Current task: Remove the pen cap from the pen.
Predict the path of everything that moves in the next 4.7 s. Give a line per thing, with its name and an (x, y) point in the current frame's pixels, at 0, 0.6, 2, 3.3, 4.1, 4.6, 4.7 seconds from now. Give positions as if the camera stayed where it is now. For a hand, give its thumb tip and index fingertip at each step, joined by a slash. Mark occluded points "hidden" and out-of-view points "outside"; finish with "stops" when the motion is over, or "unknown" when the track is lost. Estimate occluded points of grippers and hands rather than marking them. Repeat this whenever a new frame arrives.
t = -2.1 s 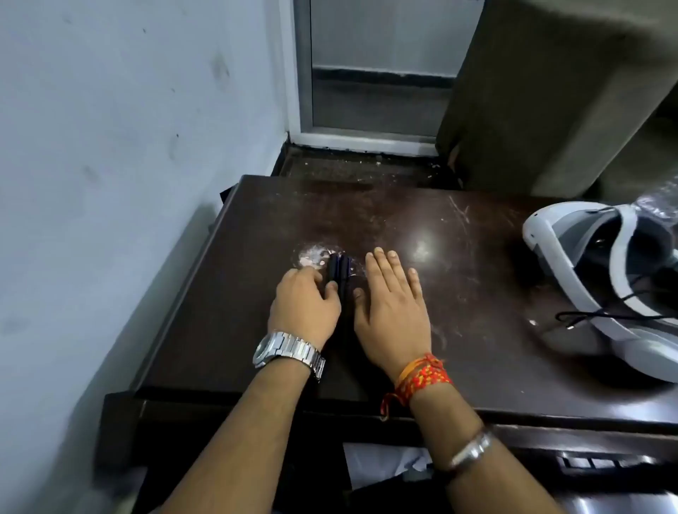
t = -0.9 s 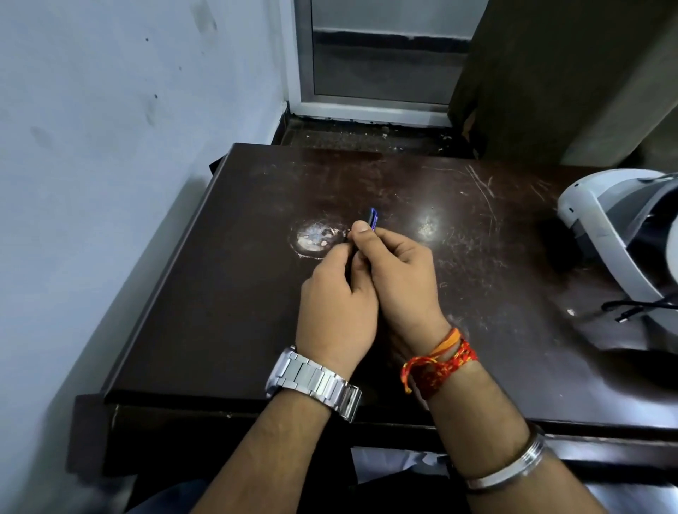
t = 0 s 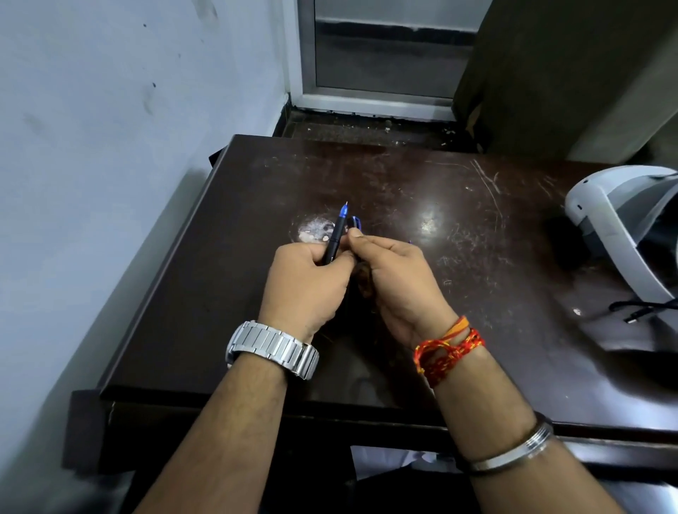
black pen barrel: (333, 244) (318, 239) (360, 247) (364, 253) (358, 264) (323, 248) (307, 244)
black pen cap with blue clip: (355, 225) (325, 238) stops
blue and black pen tip section: (343, 214) (326, 214) (365, 214) (371, 218) (443, 184) (355, 226) (333, 230)
blue ink refill: hidden hidden hidden hidden (376, 235) (336, 211) (320, 210)
left hand: (354, 249)/(351, 268) (332, 238)/(324, 264) (370, 252)/(365, 253) (376, 258)/(373, 255) (366, 263)/(363, 267) (346, 251)/(347, 249) (322, 248)/(320, 251)
right hand: (347, 232)/(331, 246) (372, 219)/(362, 237) (377, 227)/(377, 210) (372, 224)/(380, 208) (430, 195)/(445, 195) (352, 239)/(350, 237) (354, 236)/(358, 232)

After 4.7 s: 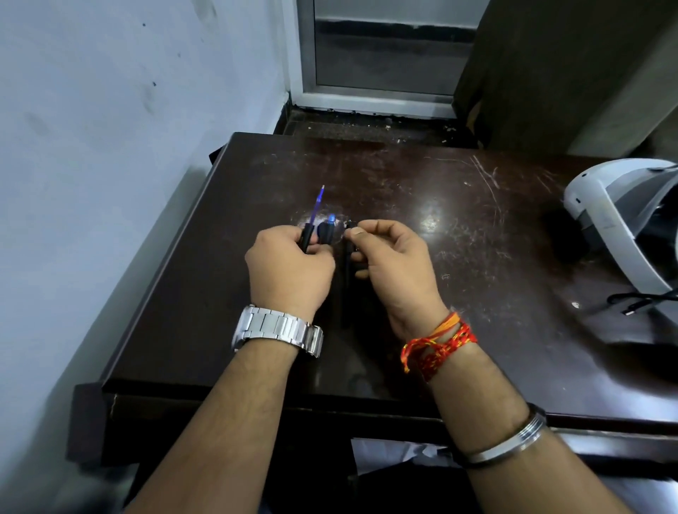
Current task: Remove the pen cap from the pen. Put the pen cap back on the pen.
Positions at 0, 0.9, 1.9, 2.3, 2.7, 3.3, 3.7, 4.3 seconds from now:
black pen barrel: (305, 238) (310, 232) (344, 253) (322, 262) (311, 254) (309, 241) (309, 236) (366, 262)
blue and black pen tip section: (331, 225) hidden (312, 234) stops
blue ink refill: (317, 205) (322, 201) (369, 221) (332, 253) (336, 270) stops
blue ink refill: (412, 289) (412, 289) (412, 289) (412, 289) (412, 289) (412, 289) (412, 279) (427, 248)
left hand: (320, 242)/(318, 246) (321, 223)/(322, 243) (358, 252)/(350, 266) (333, 272)/(323, 282) (325, 259)/(312, 274) (314, 243)/(318, 265) (315, 227)/(321, 245) (383, 265)/(373, 254)
right hand: (352, 230)/(355, 227) (355, 224)/(354, 232) (361, 220)/(360, 234) (367, 220)/(365, 229) (369, 220)/(365, 230) (393, 227)/(391, 237) (412, 260)/(418, 259) (423, 227)/(417, 240)

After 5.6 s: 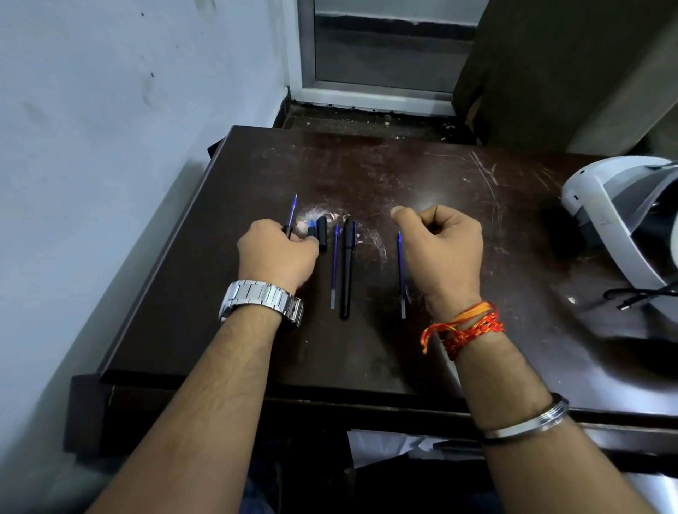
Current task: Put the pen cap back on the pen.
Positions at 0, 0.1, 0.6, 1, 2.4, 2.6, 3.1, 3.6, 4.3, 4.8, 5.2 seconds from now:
black pen barrel: (287, 234) (290, 232) (300, 224) (358, 245) (366, 251) (363, 250) (364, 237) stops
blue and black pen tip section: (311, 228) (311, 228) (325, 205) (426, 190) (416, 184) (412, 188) (388, 198) (384, 200) (384, 199) (392, 202) (393, 198)
blue ink refill: (292, 214) (295, 212) (309, 193) (375, 215) (383, 228) (383, 227) hidden hidden hidden hidden hidden
left hand: (306, 233)/(301, 243) (312, 237)/(305, 248) (317, 227)/(317, 243) (378, 230)/(365, 260) (385, 240)/(374, 272) (383, 236)/(376, 265) (373, 240)/(381, 255) (370, 239)/(386, 245) (369, 236)/(384, 238) (368, 239)/(383, 242) (370, 239)/(385, 236)
right hand: (399, 205)/(411, 239) (399, 207)/(410, 239) (385, 201)/(388, 233) (416, 190)/(408, 192) (406, 190)/(405, 183) (404, 193)/(397, 188) (383, 208)/(372, 199) (375, 207)/(369, 211) (372, 209)/(387, 208) (372, 205)/(388, 207) (374, 204)/(379, 205)

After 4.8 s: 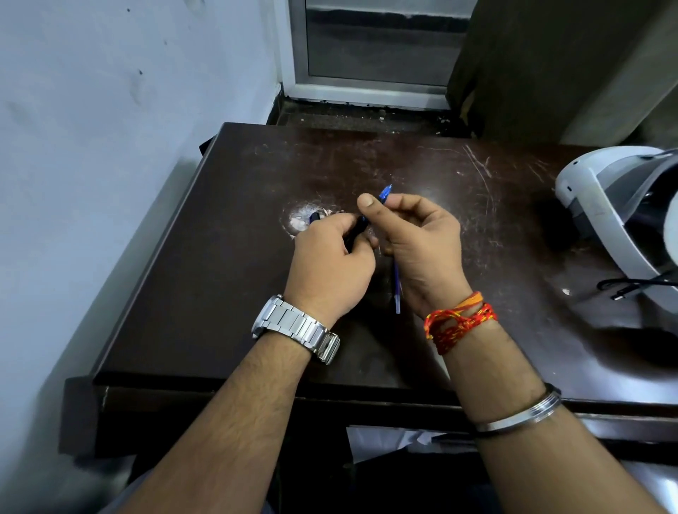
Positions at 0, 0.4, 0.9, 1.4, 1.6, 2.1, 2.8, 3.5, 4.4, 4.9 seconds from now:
black pen barrel: (355, 233) (355, 232) (355, 232) (356, 233) (354, 232) (360, 233) (291, 221) (304, 224) (329, 215) (356, 231)
black pen cap with blue clip: (315, 217) (315, 217) (315, 217) (315, 217) (315, 217) (315, 217) (315, 217) (315, 229) (354, 211) (422, 190)
blue and black pen tip section: (383, 196) (385, 192) (384, 194) (387, 197) (382, 198) (390, 199) (301, 199) (316, 206) (344, 185) (380, 208)
left hand: (361, 235)/(376, 237) (363, 234)/(377, 231) (360, 233)/(374, 229) (360, 234)/(371, 236) (359, 233)/(373, 228) (366, 231)/(380, 227) (308, 224)/(301, 239) (323, 231)/(305, 246) (358, 220)/(342, 239) (370, 230)/(355, 255)
right hand: (364, 199)/(380, 202) (365, 199)/(371, 200) (367, 197)/(388, 205) (365, 199)/(384, 206) (366, 202)/(370, 206) (365, 200)/(374, 219) (367, 202)/(375, 208) (363, 209)/(370, 214) (363, 208)/(362, 216) (419, 184)/(411, 188)

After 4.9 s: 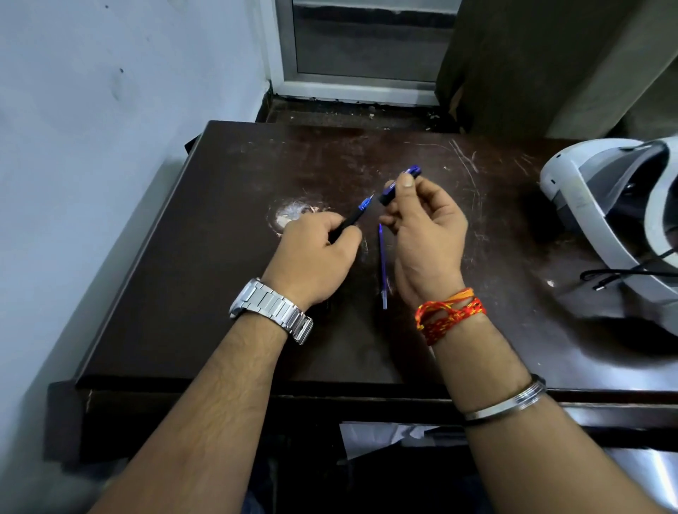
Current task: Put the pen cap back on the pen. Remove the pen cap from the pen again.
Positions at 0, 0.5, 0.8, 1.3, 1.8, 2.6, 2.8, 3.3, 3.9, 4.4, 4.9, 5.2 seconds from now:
black pen barrel: (341, 228) (342, 228) (350, 221) (347, 222) (408, 249) (399, 266) (397, 265) (399, 266) (396, 267) (397, 266) hidden hidden
black pen cap with blue clip: (400, 184) (369, 195) (361, 195) (359, 195) (404, 203) (398, 228) (396, 229) (400, 230) (393, 230) stops
blue ink refill: (317, 236) (317, 236) (317, 236) (317, 236) (317, 236) (317, 236) (317, 236) (317, 236) (316, 237) (315, 260) (304, 260) (306, 261)
left hand: (355, 227)/(340, 252) (355, 225)/(362, 228) (350, 227)/(349, 191) (338, 234)/(332, 196) (329, 224)/(321, 228) (336, 251)/(324, 261) (330, 252)/(319, 260) (331, 253)/(316, 260) (328, 253)/(312, 259) (313, 252)/(299, 266) (309, 247)/(294, 261) (307, 251)/(294, 262)
right hand: (403, 179)/(395, 183) (368, 193)/(382, 169) (360, 196)/(359, 174) (332, 213)/(336, 209) (395, 205)/(405, 214) (394, 236)/(407, 246) (392, 238)/(405, 248) (390, 240)/(413, 251) (386, 235)/(400, 247) (385, 219)/(399, 230) (390, 221)/(395, 229) (390, 227)/(395, 232)

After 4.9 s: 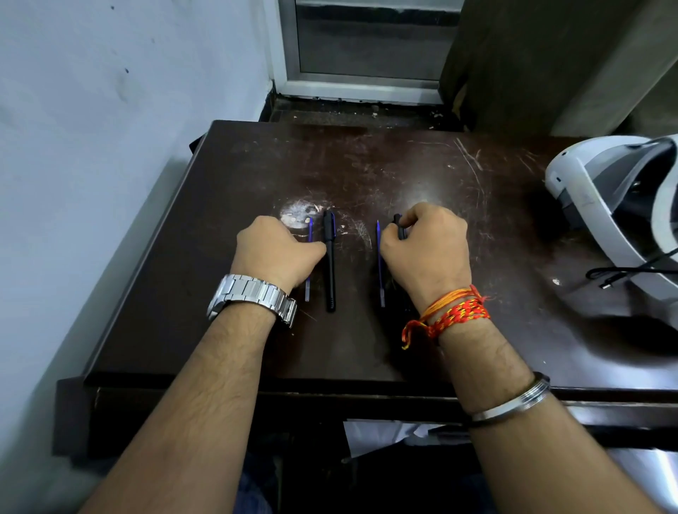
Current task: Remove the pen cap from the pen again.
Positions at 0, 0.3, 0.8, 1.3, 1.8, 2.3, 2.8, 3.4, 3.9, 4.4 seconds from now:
blue ink refill: (309, 259) (311, 259) (307, 250) (310, 227) stops
black pen with blue tip: (329, 261) (329, 261) (329, 261) (334, 260) (344, 242) (349, 225) (353, 225) (361, 233) (325, 215) (345, 227)
black pen cap with blue clip: (328, 225) (328, 225) (328, 225) (327, 224) (343, 207) (354, 192) (369, 189) (398, 173) (352, 189) hidden
left hand: (314, 245)/(299, 259) (312, 249)/(298, 260) (321, 235)/(309, 252) (341, 249)/(320, 259) (349, 237)/(336, 253) (356, 228)/(359, 236) (364, 207)/(379, 210) (374, 217)/(378, 252) (357, 210)/(351, 213) (353, 220)/(355, 227)
right hand: (394, 219)/(399, 227) (395, 226)/(399, 230) (386, 229)/(389, 238) (385, 230)/(388, 238) (361, 212)/(363, 231) (341, 202)/(337, 222) (355, 196)/(348, 216) (381, 179)/(368, 194) (347, 205)/(330, 209) (338, 187)/(349, 201)

